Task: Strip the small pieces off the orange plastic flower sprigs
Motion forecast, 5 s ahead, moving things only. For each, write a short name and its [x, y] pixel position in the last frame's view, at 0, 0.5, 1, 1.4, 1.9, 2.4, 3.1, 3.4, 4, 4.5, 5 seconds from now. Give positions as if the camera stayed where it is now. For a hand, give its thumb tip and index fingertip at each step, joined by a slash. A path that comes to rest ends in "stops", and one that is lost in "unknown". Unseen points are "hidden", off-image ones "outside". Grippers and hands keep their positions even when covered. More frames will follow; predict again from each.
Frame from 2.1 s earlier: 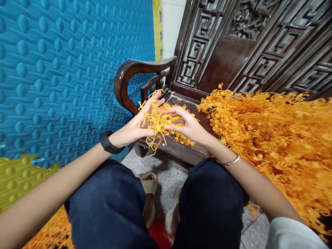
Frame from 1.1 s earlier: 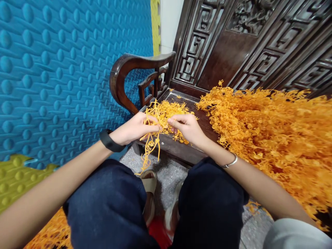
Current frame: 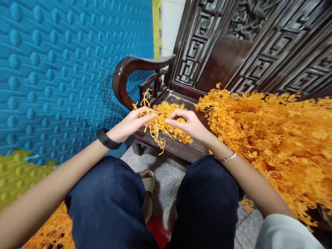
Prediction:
bare branching orange plastic stem: [150, 121] [151, 121] [149, 119] [152, 117] [153, 130] [153, 119] [145, 112] [155, 132] [153, 129] [151, 128] [152, 126]
left hand: [159, 115]/[159, 115] [161, 113]/[163, 114] [162, 125]/[157, 119] [163, 123]/[164, 127] [161, 139]/[160, 140] [165, 128]/[157, 136] [161, 122]/[156, 126] [164, 134]/[167, 117] [161, 135]/[168, 111] [162, 129]/[164, 131] [164, 130]/[164, 129]
right hand: [167, 121]/[169, 124] [158, 131]/[159, 127] [165, 121]/[170, 125] [169, 118]/[174, 118] [164, 139]/[163, 135] [163, 126]/[169, 125] [194, 103]/[195, 103] [186, 113]/[185, 103] [163, 129]/[170, 128] [160, 133]/[160, 122] [168, 125]/[176, 124]

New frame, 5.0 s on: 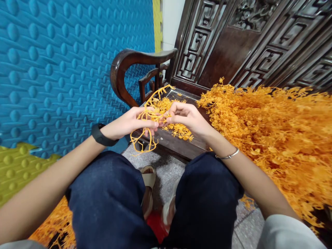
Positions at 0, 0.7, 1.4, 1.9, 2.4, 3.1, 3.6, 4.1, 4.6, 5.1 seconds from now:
bare branching orange plastic stem: [148, 121] [143, 125] [143, 120] [149, 120] [142, 111] [141, 98] [144, 102] [151, 114] [153, 118] [148, 123]
left hand: [161, 125]/[161, 124] [153, 122]/[150, 130] [157, 126]/[161, 102] [157, 130]/[162, 102] [155, 119]/[158, 111] [155, 110]/[158, 102] [158, 117]/[161, 115] [158, 125]/[157, 125] [162, 126]/[158, 126] [153, 131]/[154, 115]
right hand: [165, 119]/[174, 119] [192, 101]/[199, 98] [178, 105]/[177, 104] [160, 123]/[158, 114] [169, 120]/[163, 107] [160, 120]/[161, 100] [166, 115]/[165, 109] [166, 121]/[169, 112] [171, 117]/[176, 110] [183, 107]/[184, 101]

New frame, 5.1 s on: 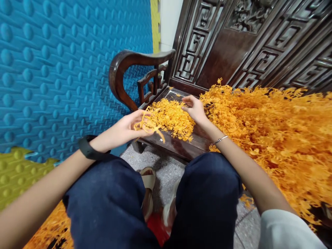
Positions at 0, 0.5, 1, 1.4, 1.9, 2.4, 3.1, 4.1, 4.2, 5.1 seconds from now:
bare branching orange plastic stem: [147, 124] [144, 124] [144, 115] [181, 86] [164, 93] [162, 93] [207, 88] [217, 103] [217, 103] hidden
left hand: [153, 132]/[153, 116] [151, 119]/[155, 124] [144, 117]/[154, 124] [138, 116]/[141, 127] [153, 119]/[154, 112] [141, 108]/[141, 112] [138, 107]/[138, 112] [144, 114]/[143, 119] [144, 114]/[144, 119] [169, 133]/[161, 134]
right hand: [182, 108]/[183, 102] [179, 108]/[177, 106] [160, 120]/[162, 125] [191, 97]/[191, 103] [177, 107]/[183, 116] [179, 106]/[179, 109] [185, 101]/[186, 102] [182, 103]/[182, 105] [181, 104]/[181, 105] unknown

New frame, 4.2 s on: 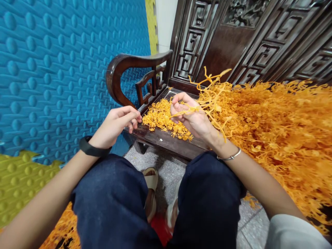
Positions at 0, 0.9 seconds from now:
left hand: [141, 115]/[141, 120] [165, 132]/[157, 134]

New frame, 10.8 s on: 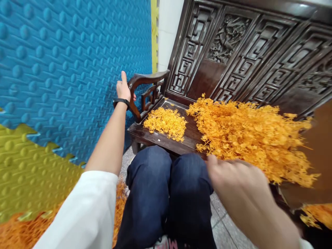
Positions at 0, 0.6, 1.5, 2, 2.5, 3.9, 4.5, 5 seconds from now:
orange plastic flower sprig: hidden hidden hidden [202, 101] [248, 76] hidden hidden hidden
orange plastic flower sprig: hidden hidden hidden hidden hidden [205, 100] [249, 68] hidden
left hand: [122, 71]/[131, 81] [125, 76]/[122, 72] [174, 111]/[172, 109] unknown
right hand: [218, 167]/[211, 173] [186, 114]/[187, 110] [189, 103]/[186, 102] [199, 103]/[197, 104] [241, 81]/[240, 78] [206, 95]/[206, 97] [245, 75]/[246, 73] unknown

